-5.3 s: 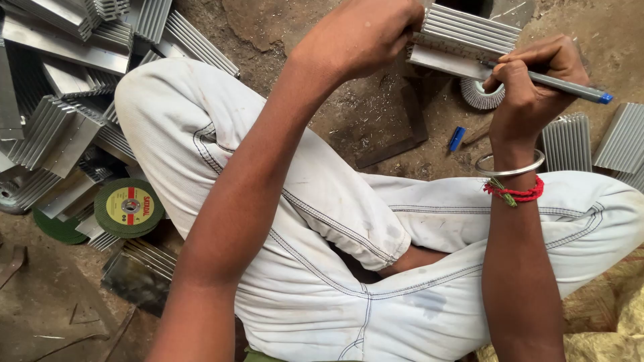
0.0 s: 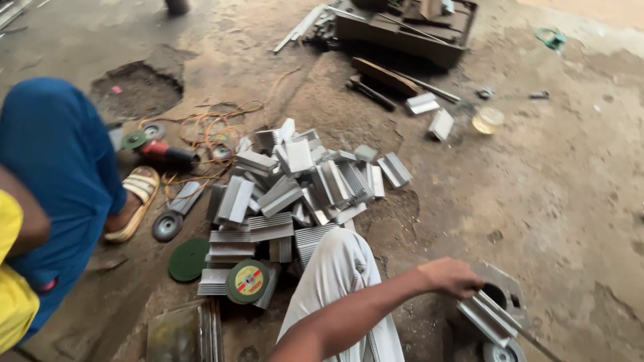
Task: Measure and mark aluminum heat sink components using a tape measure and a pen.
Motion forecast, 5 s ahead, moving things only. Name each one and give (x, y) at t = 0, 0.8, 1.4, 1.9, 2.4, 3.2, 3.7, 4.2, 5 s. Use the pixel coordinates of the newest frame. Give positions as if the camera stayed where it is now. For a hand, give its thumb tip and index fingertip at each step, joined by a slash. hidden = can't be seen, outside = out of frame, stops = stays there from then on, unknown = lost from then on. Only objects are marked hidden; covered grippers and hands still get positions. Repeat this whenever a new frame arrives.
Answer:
finned aluminum heat sink: (489, 319) (500, 324) (500, 322) (503, 325) (504, 324) (494, 323) (494, 325) (486, 328) (505, 336)
metal measuring tape strip: (528, 337) (545, 325) (545, 330) (545, 337) (550, 335) (557, 322) (565, 323) (588, 345) outside
left hand: (474, 294)/(475, 292) (483, 290)/(480, 286) (487, 296)/(481, 287) (486, 296)/(476, 292) (487, 297)/(481, 292) (486, 293)/(478, 289) (491, 303)/(487, 293) (502, 304)/(493, 296) (498, 341)/(501, 328)

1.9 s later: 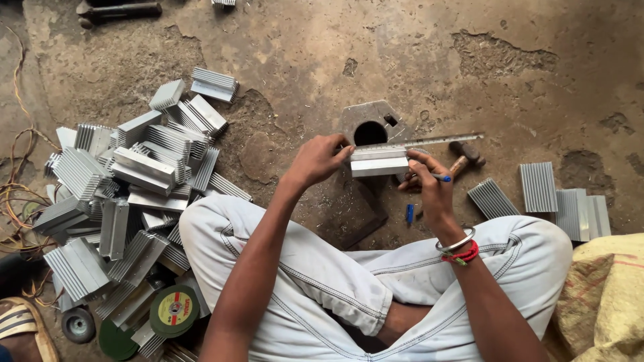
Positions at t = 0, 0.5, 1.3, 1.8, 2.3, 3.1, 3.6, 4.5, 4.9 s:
finned aluminum heat sink: (378, 161) (378, 160) (373, 162) (381, 157) (385, 158) (384, 167) (368, 166) (383, 173) (380, 175)
metal measuring tape strip: (413, 142) (414, 137) (412, 122) (421, 115) (441, 122) (454, 183) (417, 125) (449, 194) (445, 188)
gray pen with blue end: (435, 176) (431, 180) (411, 191) hidden hidden (385, 218) (396, 211) (410, 198) (402, 201)
left hand: (351, 149)/(346, 149) (352, 149)/(349, 147) (350, 146)/(346, 144) (363, 147)/(360, 138) (366, 144)/(362, 140) (378, 181)/(376, 166) (355, 163)/(355, 155) (366, 186)/(371, 172) (364, 185)/(371, 170)
right hand: (414, 162)/(406, 153) (413, 162)/(404, 153) (394, 176)/(402, 162) unknown

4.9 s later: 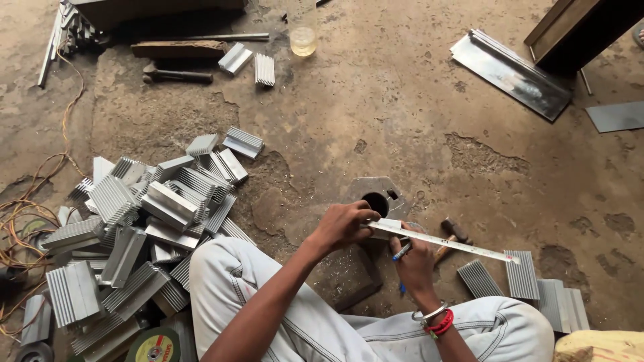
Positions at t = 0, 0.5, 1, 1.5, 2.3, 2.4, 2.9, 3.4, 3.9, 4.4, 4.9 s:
metal measuring tape strip: (441, 241) (432, 223) (422, 218) (422, 217) (345, 206) (344, 205) (347, 206) (346, 205) (345, 204) (338, 205) (337, 207)
gray pen with blue end: (402, 250) (423, 251) (493, 255) (484, 242) (436, 236) (432, 236) (431, 234) (430, 234) (433, 236) (434, 240) (431, 241)
left hand: (370, 231)/(377, 218) (363, 216)/(365, 199) (356, 210)/(353, 207) (354, 211)/(354, 202) (372, 213)/(374, 203) (371, 213)/(374, 202) (365, 222)/(368, 208) (370, 222)/(368, 207) (375, 217)/(367, 206) (378, 215)/(370, 210) (375, 216)/(368, 212)
right hand: (392, 236)/(401, 221) (412, 234)/(417, 221) (493, 231)/(473, 217) (476, 224)/(466, 222) (423, 217)/(420, 214) (421, 216)/(415, 210) (419, 217)/(412, 211) (417, 217)/(411, 212) stops

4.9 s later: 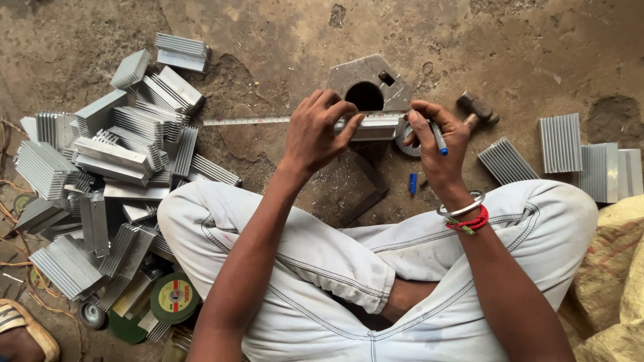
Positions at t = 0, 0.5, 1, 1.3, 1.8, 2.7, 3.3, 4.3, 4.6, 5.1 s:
gray pen with blue end: (437, 136) (444, 134) (444, 136) (441, 137) (441, 139) (439, 139) (478, 121) (447, 124) stops
right hand: (414, 113)/(412, 105) (423, 113)/(420, 106) (424, 115)/(421, 108) (420, 116)/(418, 109) (417, 117)/(416, 109) (415, 117)/(415, 107) (480, 92)/(451, 99) (409, 123)/(416, 126) stops

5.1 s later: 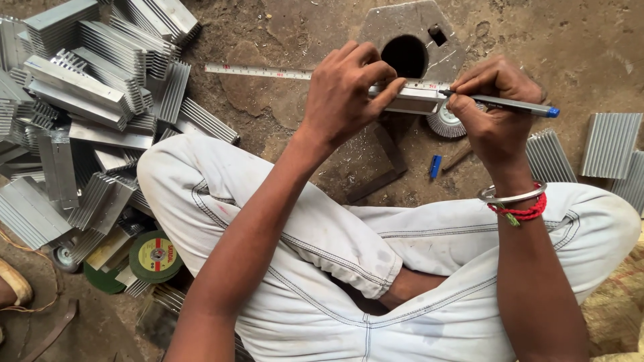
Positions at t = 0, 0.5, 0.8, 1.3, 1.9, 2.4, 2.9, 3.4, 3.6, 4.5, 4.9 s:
finned aluminum heat sink: (409, 100) (408, 101) (409, 101) (409, 101) (402, 95) (402, 83) (396, 79) (397, 82) (399, 84) (398, 94) (397, 106)
metal measuring tape strip: (330, 76) (331, 77) (331, 77) (332, 78) (332, 65) (327, 78) (343, 84) (341, 75) (341, 75) (335, 70) (332, 70)
gray pen with blue end: (500, 103) (501, 104) (502, 104) (502, 106) (547, 115) (439, 113) (433, 92) (409, 126) (410, 127) (418, 125) (466, 132)
left hand: (401, 86)/(383, 84) (402, 86)/(385, 84) (403, 86)/(384, 86) (403, 87)/(384, 85) (384, 53)/(366, 58) (381, 58)/(364, 64) (386, 53)/(376, 63) (391, 49)/(377, 52) (393, 50)/(378, 53) (389, 57)/(393, 41) (382, 60)/(387, 45)
right hand: (454, 94)/(463, 100) (456, 96)/(463, 101) (455, 96)/(464, 102) (456, 96)/(464, 102) (525, 83)/(507, 80) (422, 102)/(437, 87) (410, 73)/(429, 53) (385, 104)/(411, 64) (389, 106)/(411, 66) (394, 100)/(412, 71) (453, 83)/(438, 76)

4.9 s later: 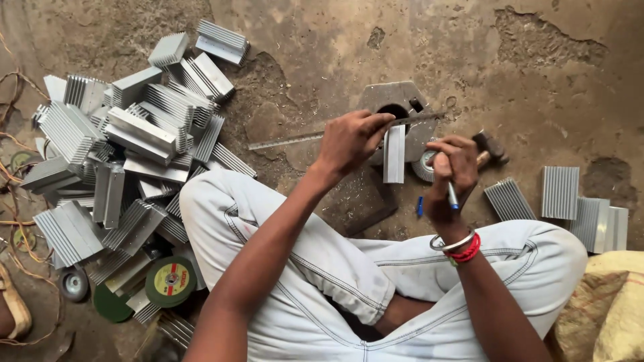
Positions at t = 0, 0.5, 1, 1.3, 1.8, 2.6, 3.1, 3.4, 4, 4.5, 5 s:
metal measuring tape strip: (347, 131) (342, 135) (344, 139) (339, 135) (326, 135) (337, 134) (333, 136) (331, 133) (333, 140) (326, 136) (327, 141)
gray pen with blue end: (450, 189) (469, 172) (455, 151) (437, 150) (440, 147) (459, 158) (481, 165) (467, 165) (459, 175) (463, 178) (455, 156)
left hand: (387, 127)/(391, 117) (390, 133)/(390, 127) (392, 137)/(393, 130) (388, 134)/(385, 127) (389, 132)/(383, 129) (388, 130)/(384, 124) (386, 128)/(379, 124) (387, 128)/(381, 125) (390, 135)/(383, 134) (387, 131)/(379, 127) (381, 139)/(372, 140)
right hand: (441, 154)/(430, 147) (458, 136)/(447, 128) (444, 121)/(434, 113) (417, 129)/(419, 121) (415, 126)/(416, 125) (450, 135)/(446, 120) (483, 138)/(481, 122) (468, 142)/(468, 128) (454, 153)/(457, 140) (460, 153)/(459, 151) (438, 135)/(439, 119)

